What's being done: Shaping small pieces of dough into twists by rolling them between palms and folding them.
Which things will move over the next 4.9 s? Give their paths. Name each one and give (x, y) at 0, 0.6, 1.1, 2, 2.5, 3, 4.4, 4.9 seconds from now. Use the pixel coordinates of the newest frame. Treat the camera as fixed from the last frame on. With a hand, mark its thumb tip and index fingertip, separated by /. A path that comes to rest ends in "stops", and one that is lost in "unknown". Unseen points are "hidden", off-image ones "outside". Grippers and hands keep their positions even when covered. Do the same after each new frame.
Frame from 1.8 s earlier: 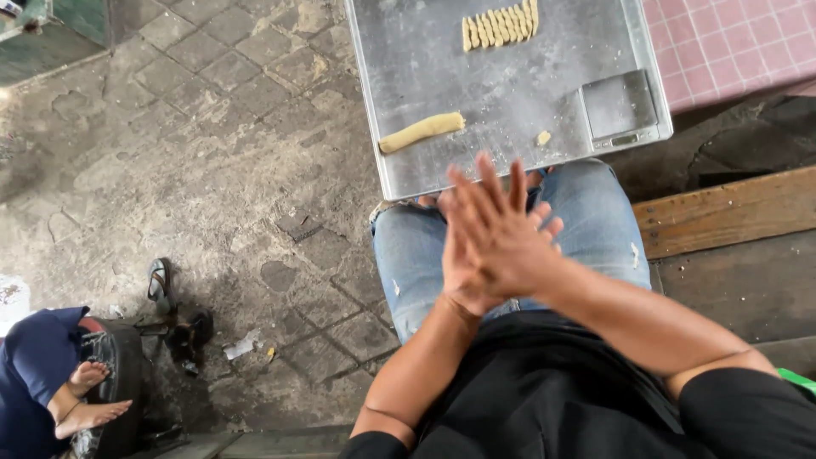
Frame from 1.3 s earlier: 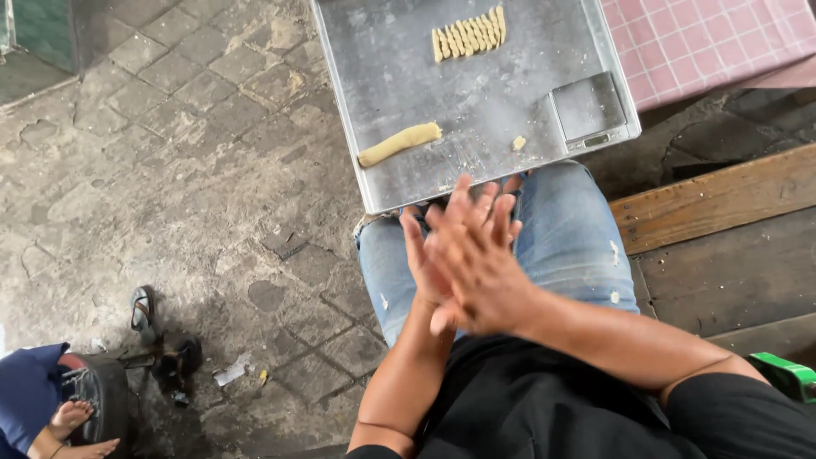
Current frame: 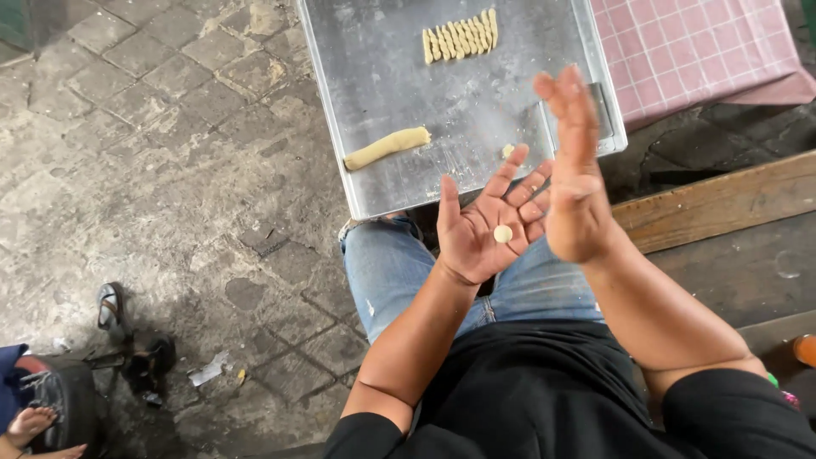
small dough piece for a twist: (502, 233) hidden hidden hidden hidden hidden (523, 215) (516, 196)
left hand: (442, 177)/(524, 150) (452, 230)/(492, 157) (466, 197)/(501, 123) (433, 211)/(415, 69) (605, 349)/(659, 78) (409, 161)/(458, 80) (465, 230)/(467, 94) (449, 228)/(460, 79)
right hand: (589, 174)/(568, 84) (496, 291)/(520, 131) (520, 291)/(539, 147) (651, 270)/(646, 47) (769, 273)/(805, 17) (520, 120)/(500, 17) (559, 218)/(561, 53) (560, 220)/(581, 15)

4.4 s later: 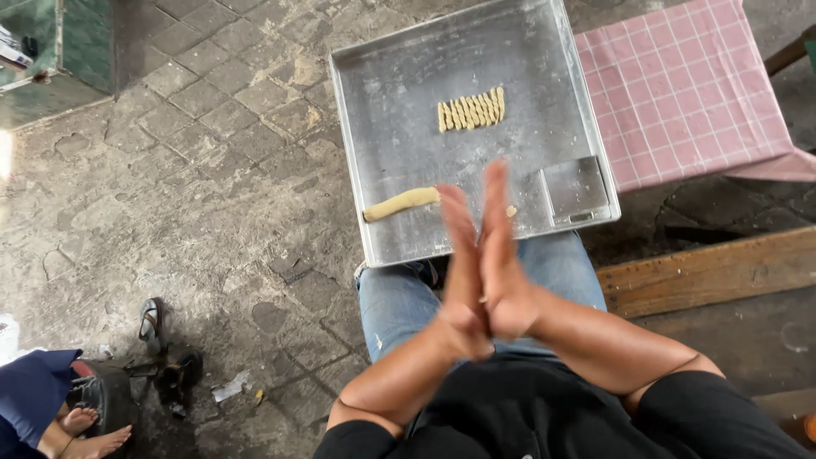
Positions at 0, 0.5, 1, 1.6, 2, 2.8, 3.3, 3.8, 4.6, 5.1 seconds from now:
small dough piece for a twist: (483, 300) (476, 286) (469, 248) (463, 221) (449, 231) (458, 250) (457, 226) (451, 224) (428, 210) (434, 218)
left hand: (436, 310)/(447, 199) (425, 306)/(440, 191) (406, 220)/(458, 162) (399, 215)/(457, 175) (384, 219)/(445, 162) (421, 263)/(429, 173) (394, 210)/(446, 161) (383, 214)/(440, 157) (378, 195)/(434, 148) (371, 207)/(433, 152)
right hand: (511, 305)/(518, 176) (508, 308)/(526, 158) (512, 200)/(511, 110) (460, 173)/(454, 121) (451, 233)/(456, 219) (468, 235)/(465, 156) (491, 174)/(489, 121) (456, 234)/(461, 215) (438, 155)/(439, 111) (430, 220)/(438, 201)

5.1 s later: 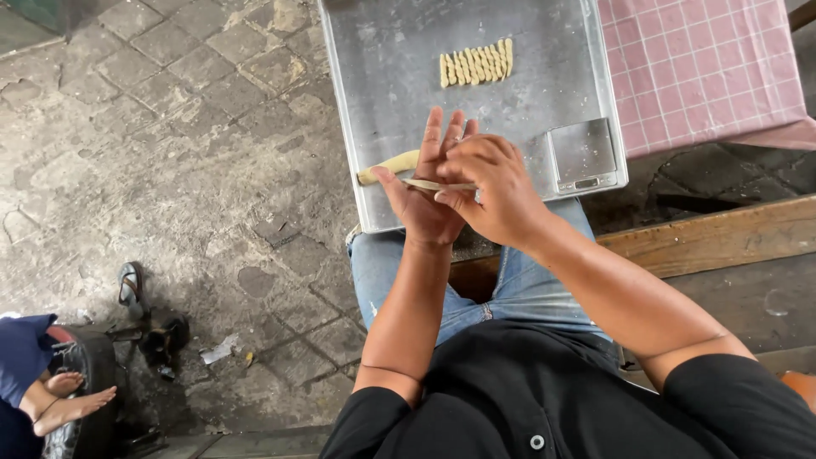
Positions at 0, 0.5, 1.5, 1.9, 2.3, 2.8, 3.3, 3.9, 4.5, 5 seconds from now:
small dough piece for a twist: (440, 186) hidden hidden hidden (474, 185) (481, 184) (487, 190) (482, 194) (489, 198) (506, 195)
left hand: (372, 173)/(439, 113) (361, 216)/(409, 123) (379, 206)/(414, 127) (394, 183)/(458, 115) (398, 182)/(470, 139) (490, 200)/(481, 177) (483, 187)/(482, 181) (471, 185)/(469, 179) (469, 196)/(472, 193) (492, 217)/(493, 210)
right hand: (436, 189)/(446, 168) (420, 124)/(454, 57) (426, 225)/(451, 112) (434, 121)/(466, 38) (489, 177)/(485, 155) (491, 184)/(490, 182) (506, 191)/(501, 181) (488, 214)/(492, 194) (498, 191)/(502, 189) (520, 185)/(513, 191)

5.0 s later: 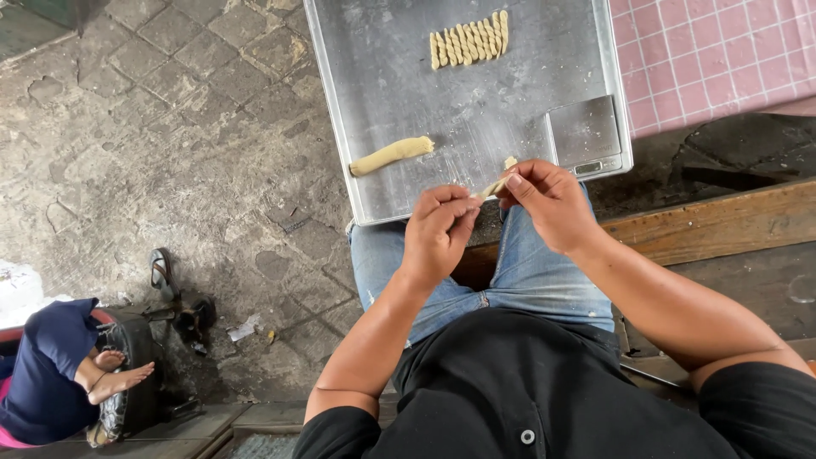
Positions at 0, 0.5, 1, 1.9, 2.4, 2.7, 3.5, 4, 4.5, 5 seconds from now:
small dough piece for a twist: (493, 187) (493, 197) (503, 199) (497, 203) (518, 189) (499, 195) (496, 205) (496, 206) (481, 204) (482, 208)
left hand: (479, 211)/(479, 203) (453, 200)/(483, 186) (481, 197)/(490, 199) (464, 182)/(494, 205) (495, 190)/(496, 194) (478, 201)/(476, 195) (475, 213)/(473, 209) (478, 212)/(474, 210) (465, 209)/(466, 200) (468, 215)/(466, 204)
right hand: (509, 176)/(502, 181) (501, 190)/(499, 187) (508, 194)/(506, 196) (510, 199)/(508, 193) (541, 182)/(537, 181) (523, 188)/(520, 186) (515, 203)/(517, 195) (516, 205)/(517, 196) (504, 200)/(502, 194) (501, 207)/(503, 201)

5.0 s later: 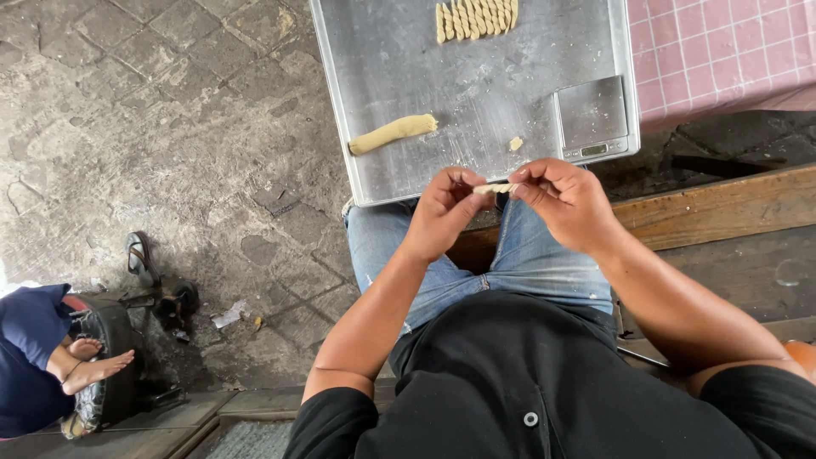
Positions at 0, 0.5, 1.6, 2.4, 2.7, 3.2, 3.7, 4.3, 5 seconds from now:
small dough piece for a twist: (495, 189) (521, 210) (516, 181) (503, 177) (493, 192) (478, 228) (494, 208) (523, 3) (520, 6)
left hand: (479, 196)/(478, 185) (514, 189)/(519, 216) (496, 185)/(494, 178) (481, 181)/(479, 176) (476, 192)/(480, 186) (478, 228)/(479, 217) (472, 219)/(478, 194) (422, 219)/(424, 205) (419, 214)/(425, 208)
right hand: (516, 188)/(518, 181) (541, 207)/(538, 208) (542, 177)/(540, 173) (528, 178)/(525, 173) (509, 191)/(507, 188) (489, 227)/(489, 224) (511, 203)/(505, 200) (538, 17)/(532, 17) (528, 5)/outside

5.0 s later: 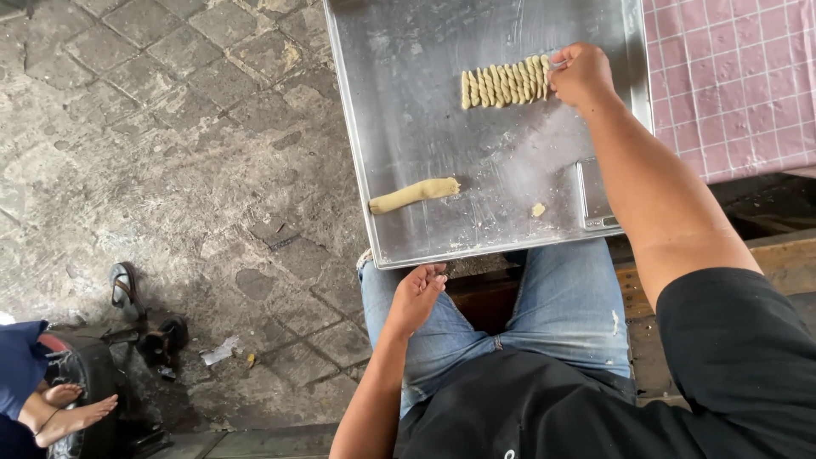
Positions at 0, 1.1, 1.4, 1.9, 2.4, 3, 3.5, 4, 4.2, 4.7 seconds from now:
small dough scrap: (538, 209) (538, 209) (538, 210) hidden hidden hidden (464, 174) (516, 165) (514, 163) (511, 170)
left hand: (443, 278)/(446, 269) (441, 280)/(445, 273) (441, 277)/(442, 268) (445, 306)/(444, 289) (424, 297)/(425, 284) (421, 294)/(420, 278) (421, 293)/(421, 278) (415, 283)/(419, 270) stops
right hand: (554, 76)/(552, 66) (567, 74)/(560, 71) (542, 215)/(536, 209) (526, 200)/(526, 200) (457, 182)/(460, 184) (458, 189)/(453, 176) (467, 175)/(466, 174) (529, 166)/(525, 167) (520, 158)/(518, 161) (523, 178)/(519, 176)

